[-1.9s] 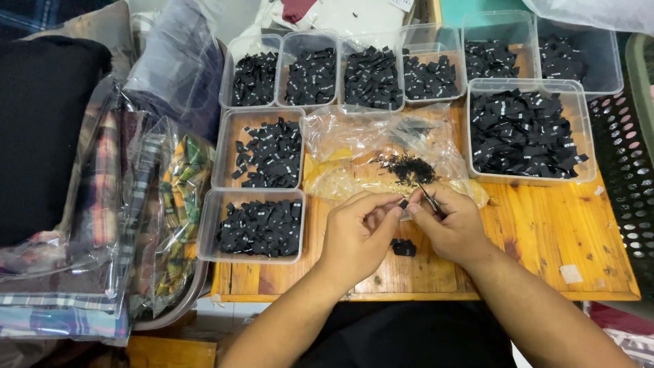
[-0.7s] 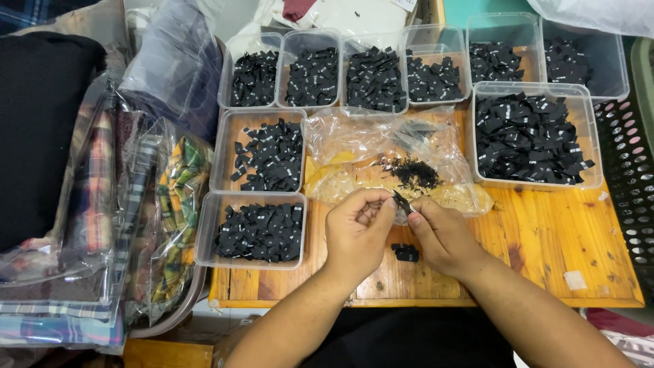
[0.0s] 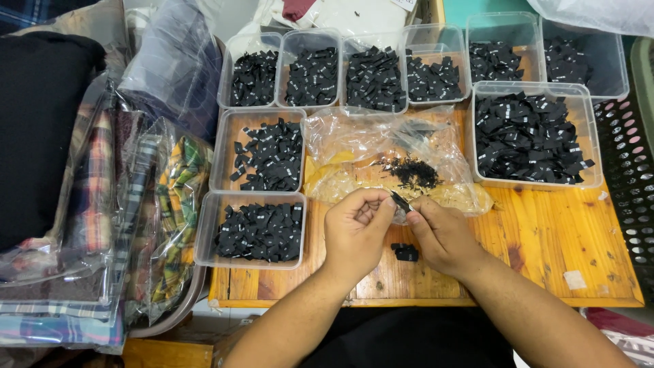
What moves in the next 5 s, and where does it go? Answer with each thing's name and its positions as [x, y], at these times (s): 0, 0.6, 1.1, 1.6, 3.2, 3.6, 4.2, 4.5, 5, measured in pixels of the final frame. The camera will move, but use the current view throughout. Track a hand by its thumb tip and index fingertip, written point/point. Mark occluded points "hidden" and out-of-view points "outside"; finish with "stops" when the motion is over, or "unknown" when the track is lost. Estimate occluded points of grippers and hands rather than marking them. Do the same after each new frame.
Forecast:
small black fabric size label: [392, 197] [390, 195] [390, 194] [394, 193] [380, 193] [377, 194] [379, 193] stops
left hand: [390, 201]/[393, 200] [389, 199]/[392, 198] [387, 198]/[390, 198] [387, 199]/[392, 196] [377, 193]/[378, 184] [377, 196]/[380, 184] [377, 197]/[373, 193] [377, 197]/[372, 192] [384, 199]/[386, 190]
right hand: [412, 213]/[406, 223] [411, 212]/[407, 222] [409, 210]/[407, 222] [420, 201]/[410, 218] unknown

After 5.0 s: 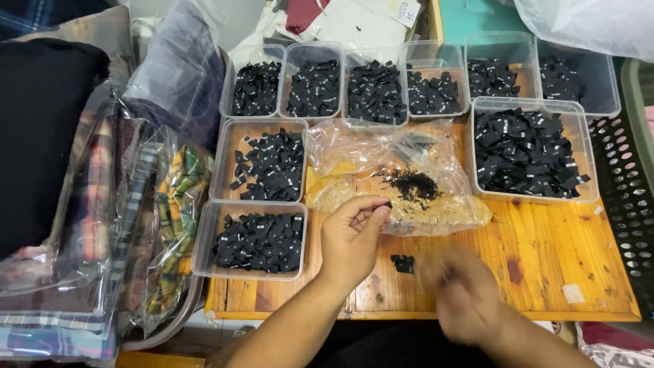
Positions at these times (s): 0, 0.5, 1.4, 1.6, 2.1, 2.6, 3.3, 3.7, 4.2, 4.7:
black thread snips: hidden [399, 214] [396, 213] [396, 213] [395, 212] [401, 209] [425, 205] [433, 205] [433, 205] [438, 210]
small black fabric size label: [386, 205] [385, 205] [386, 206] [386, 205] [386, 204] [388, 204] [383, 204] [387, 206] [367, 103] hidden
left hand: [387, 212]/[388, 202] [382, 209]/[386, 205] [383, 209]/[388, 208] [384, 209]/[389, 208] [383, 207]/[388, 209] [385, 207]/[390, 206] [366, 208]/[386, 198] [389, 212]/[394, 201] [361, 111]/[368, 97] [386, 175]/[390, 162]
right hand: [441, 268]/[425, 252] [406, 230]/[404, 232] [403, 224]/[397, 231] [402, 225]/[397, 232] [403, 223]/[397, 233] [416, 217]/[404, 233] [436, 207]/[416, 219] [441, 213]/[423, 211] [441, 220]/[423, 214] [451, 216]/[430, 212]

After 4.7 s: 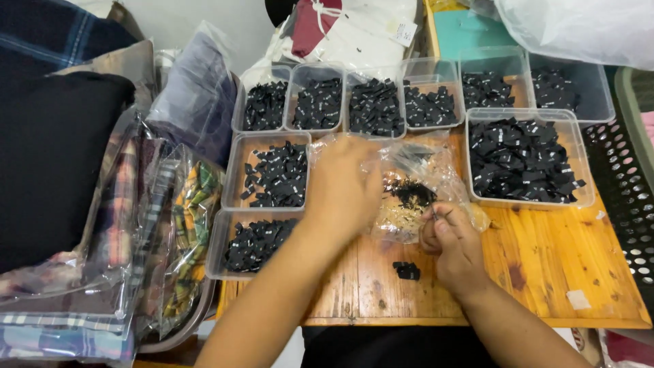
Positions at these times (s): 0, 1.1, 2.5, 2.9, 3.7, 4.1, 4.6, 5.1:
black thread snips: [433, 213] [435, 213] [413, 215] [422, 213] [413, 220] [413, 222] [412, 221] [422, 214]
small black fabric size label: hidden hidden [387, 216] [406, 209] [397, 213] stops
left hand: [380, 179]/[384, 167] [418, 267]/[419, 253] [385, 221]/[383, 208] [402, 215]/[399, 203] [394, 215]/[388, 198] [398, 218]/[390, 198] [396, 218]/[389, 200] [394, 215]/[398, 199]
right hand: [445, 218]/[426, 214] [444, 221]/[426, 215] [425, 222]/[408, 231] [434, 224]/[420, 242] [424, 230]/[412, 242] [423, 231]/[416, 244] [423, 230]/[417, 243] [435, 224]/[420, 241]

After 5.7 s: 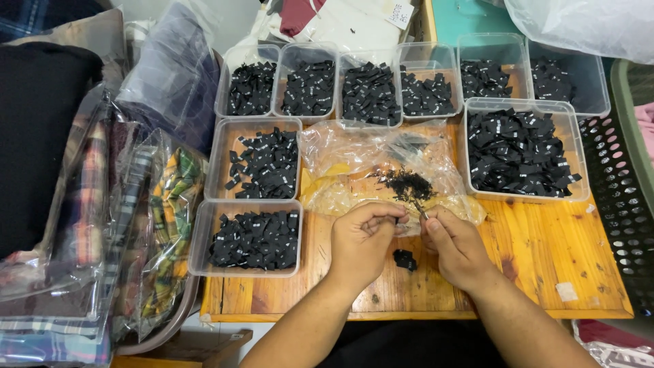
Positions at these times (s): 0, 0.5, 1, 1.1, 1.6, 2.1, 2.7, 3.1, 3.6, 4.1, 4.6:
black thread snips: [422, 211] [423, 209] [423, 209] [423, 209] [443, 216] [447, 213] [449, 213] [442, 215] [437, 217] [408, 214] [405, 216]
small black fabric size label: [395, 220] [396, 213] [399, 206] [399, 205] [416, 215] [415, 216] [422, 219] [414, 218] [405, 211] [394, 205] [395, 208]
left hand: [393, 218]/[404, 213] [392, 211]/[398, 195] [389, 208]/[392, 198] [388, 205]/[390, 199] [405, 217]/[407, 210] [398, 211]/[401, 205] [385, 204]/[390, 205] [394, 216]/[408, 201] [398, 213]/[401, 203] [392, 208]/[394, 204] [392, 209]/[394, 206]
right hand: [436, 218]/[419, 237] [438, 217]/[423, 235] [437, 218]/[422, 235] [435, 219]/[421, 236] [423, 221]/[421, 219] [426, 218]/[425, 216] [429, 221]/[426, 222] [420, 223]/[420, 224] [429, 217]/[414, 222] [416, 225]/[404, 231] [414, 227]/[404, 233]

